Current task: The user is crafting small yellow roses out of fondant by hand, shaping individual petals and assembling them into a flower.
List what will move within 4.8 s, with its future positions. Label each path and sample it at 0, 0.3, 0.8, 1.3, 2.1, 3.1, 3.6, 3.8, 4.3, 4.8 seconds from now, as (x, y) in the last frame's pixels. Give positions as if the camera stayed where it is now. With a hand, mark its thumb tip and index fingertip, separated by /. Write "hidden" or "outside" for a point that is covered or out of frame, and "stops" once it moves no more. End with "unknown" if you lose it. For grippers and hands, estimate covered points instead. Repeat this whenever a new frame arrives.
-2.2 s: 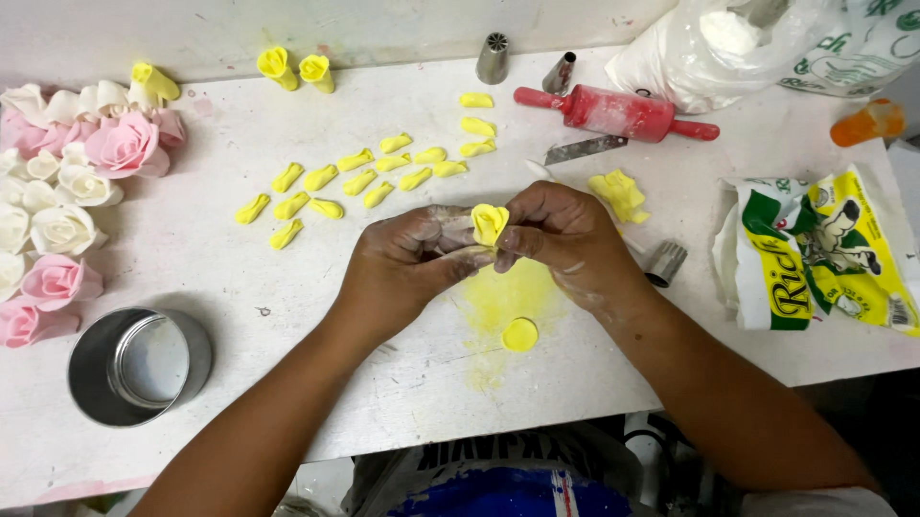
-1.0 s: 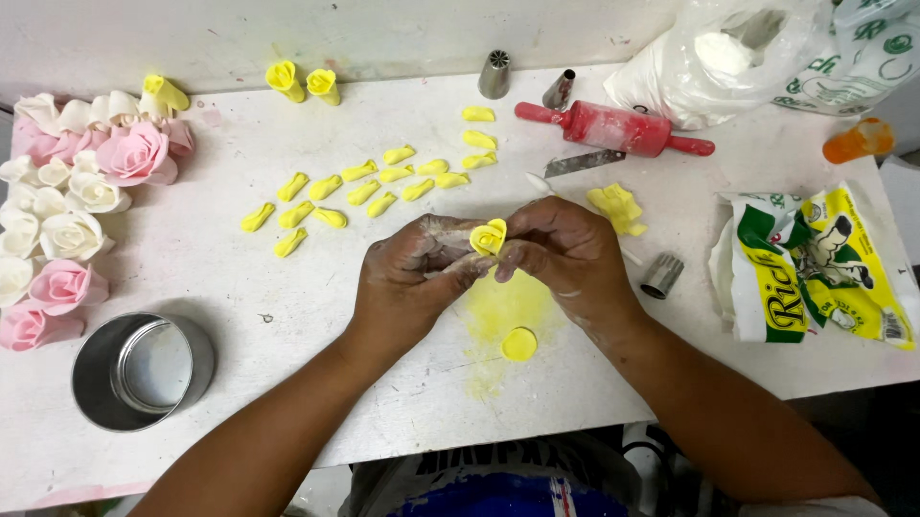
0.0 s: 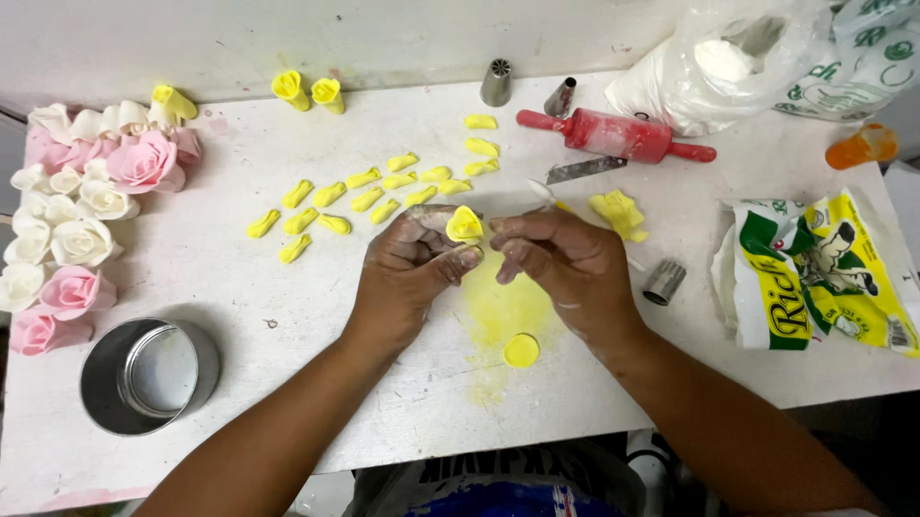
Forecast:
yellow fondant rose: (464, 225) (459, 225) (453, 230) (463, 239) (484, 253) (505, 276) (502, 270) (462, 221) (451, 211) (462, 222)
left hand: (472, 254)/(462, 228) (468, 253)/(459, 225) (475, 253)/(460, 219) (474, 261)/(465, 219) (486, 269)/(487, 229) (490, 283)/(496, 266) (498, 284)/(500, 265) (469, 251)/(451, 221) (453, 243)/(445, 211) (467, 251)/(448, 229)
right hand: (515, 247)/(505, 230) (506, 263)/(498, 233) (512, 258)/(493, 225) (515, 261)/(491, 236) (516, 244)/(510, 240) (523, 255)/(521, 260) (522, 246)/(516, 247) (517, 270)/(514, 269) (526, 366)/(512, 331) (530, 336)/(524, 329)

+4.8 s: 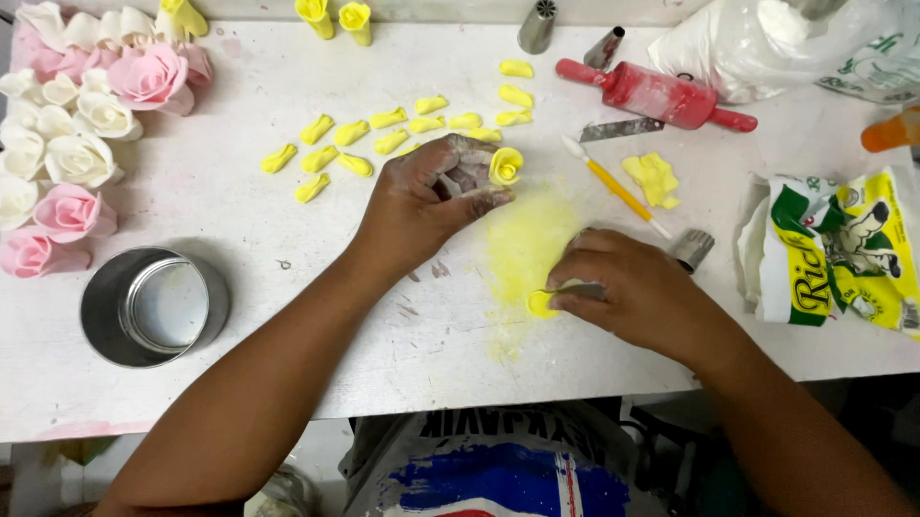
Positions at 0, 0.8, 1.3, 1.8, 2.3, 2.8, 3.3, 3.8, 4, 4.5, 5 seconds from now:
yellow fondant rose: (505, 167) (502, 185) (509, 213) (510, 218) (508, 223) (511, 228) (508, 225) (521, 204) (505, 162) (526, 180) (512, 177)
round yellow fondant petal: (542, 303) (526, 192) (521, 217) (519, 222) hidden hidden hidden hidden hidden hidden hidden
left hand: (507, 198)/(488, 174) (490, 206)/(480, 166) (483, 222)/(493, 189) (478, 225)/(492, 199) (484, 222)/(496, 207) (486, 234)/(492, 211) (484, 237)/(493, 207) (502, 224)/(499, 195) (488, 179)/(484, 161) (514, 205)/(512, 177) (513, 206)/(515, 177)
right hand: (558, 295)/(551, 287) (538, 181)/(529, 163) (529, 196)/(515, 174) (526, 199)/(514, 188) (512, 224)/(509, 190) (512, 232)/(506, 191) (512, 231)/(506, 179) (557, 182)/(530, 155) (559, 181)/(531, 156) (531, 205)/(536, 184) (546, 195)/(548, 178)

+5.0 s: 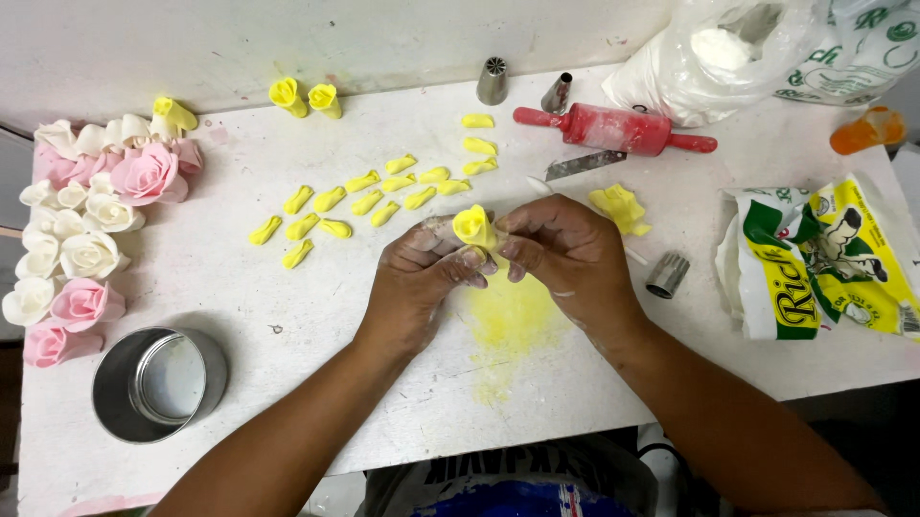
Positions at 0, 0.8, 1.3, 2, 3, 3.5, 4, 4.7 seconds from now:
yellow fondant rose: (474, 227) (472, 252) (479, 275) (476, 248) (479, 235) (466, 226) (453, 222) (454, 224)
left hand: (479, 254)/(480, 225) (484, 279)/(480, 243) (490, 288)/(492, 248) (485, 282)/(478, 247) (478, 263)/(471, 238) (474, 251)/(475, 229) (468, 245)/(467, 220) (466, 249)/(461, 215)
right hand: (507, 242)/(508, 225) (506, 254)/(499, 250) (500, 262)/(488, 270) (503, 265)/(485, 264) (508, 254)/(508, 245) (501, 265)/(500, 242) (489, 276)/(484, 234) (497, 278)/(487, 233)

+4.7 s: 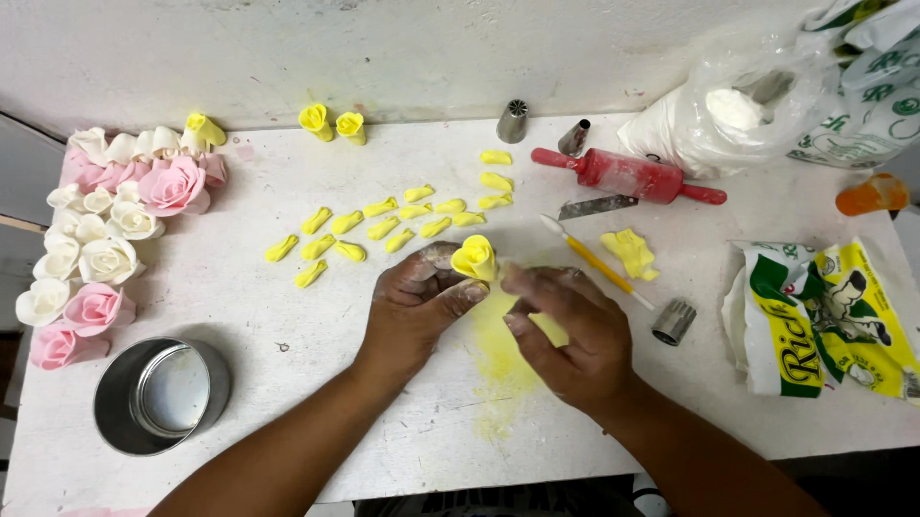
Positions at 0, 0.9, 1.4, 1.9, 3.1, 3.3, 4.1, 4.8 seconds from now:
yellow fondant rose: (474, 260) (500, 285) (510, 305) (511, 310) (518, 316) (516, 315) (512, 308) (505, 281)
left hand: (485, 285)/(482, 252) (474, 301)/(471, 275) (483, 308)/(480, 301) (484, 310)/(484, 302) (483, 315)/(495, 299) (479, 310)/(490, 285) (480, 329)/(484, 281) (486, 300)/(485, 268)
right hand: (515, 317)/(509, 274) (524, 282)/(499, 259) (518, 291)/(505, 277) (519, 301)/(512, 287) (525, 304)/(512, 292) (528, 306)/(511, 293) (531, 289)/(516, 275) (529, 296)/(524, 244)

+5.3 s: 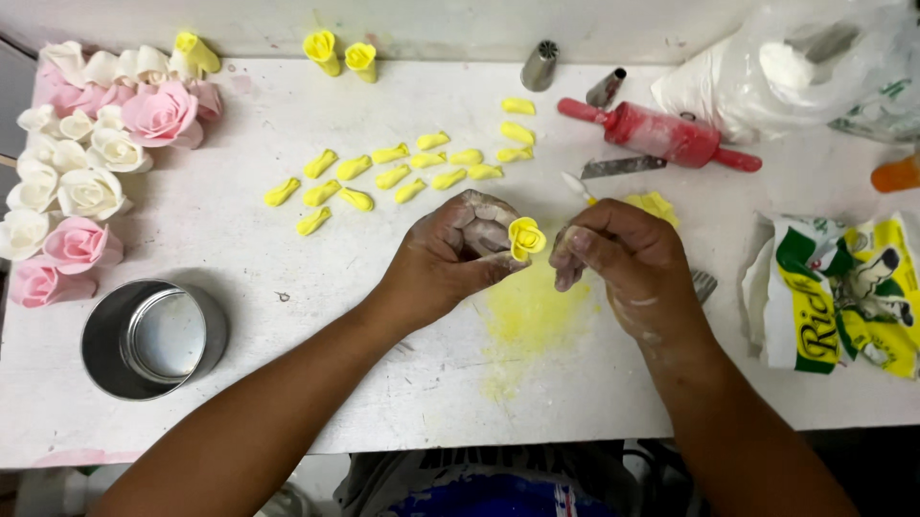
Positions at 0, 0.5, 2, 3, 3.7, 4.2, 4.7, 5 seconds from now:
yellow fondant rose: (526, 238) (535, 252) (544, 271) (533, 242) (527, 243) (514, 259) (505, 261) (506, 260)
left hand: (519, 262)/(516, 225) (521, 268)/(518, 231) (532, 293)/(537, 260) (524, 269)/(520, 234) (518, 268)/(513, 250) (501, 278)/(489, 240) (491, 287)/(477, 250) (494, 287)/(478, 251)
right hand: (572, 233)/(564, 243) (549, 259)/(553, 272) (588, 279)/(557, 265) (533, 284)/(550, 188) (529, 278)/(535, 191) (532, 291)/(527, 192) (524, 300)/(514, 205) (524, 298)/(515, 204)

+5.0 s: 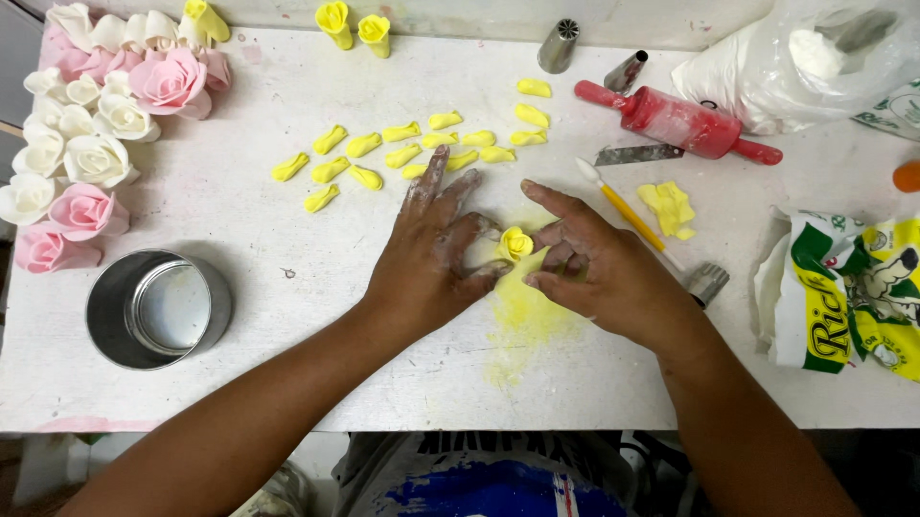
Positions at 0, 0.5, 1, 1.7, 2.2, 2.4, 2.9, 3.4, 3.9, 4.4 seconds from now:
left hand: (502, 271)/(487, 234) (499, 269)/(485, 235) (502, 267)/(489, 230) (501, 266)/(489, 228) (506, 265)/(489, 231) (507, 265)/(487, 232) (487, 272)/(473, 246) (472, 288)/(478, 249) (480, 307)/(489, 264) (481, 260)/(496, 233)
right hand: (533, 283)/(527, 187) (529, 283)/(520, 198) (528, 273)/(512, 246) (526, 275)/(511, 245) (523, 276)/(516, 234) (530, 275)/(519, 220) (519, 273)/(504, 224) (512, 269)/(492, 223) (508, 268)/(492, 222) (523, 268)/(528, 204)

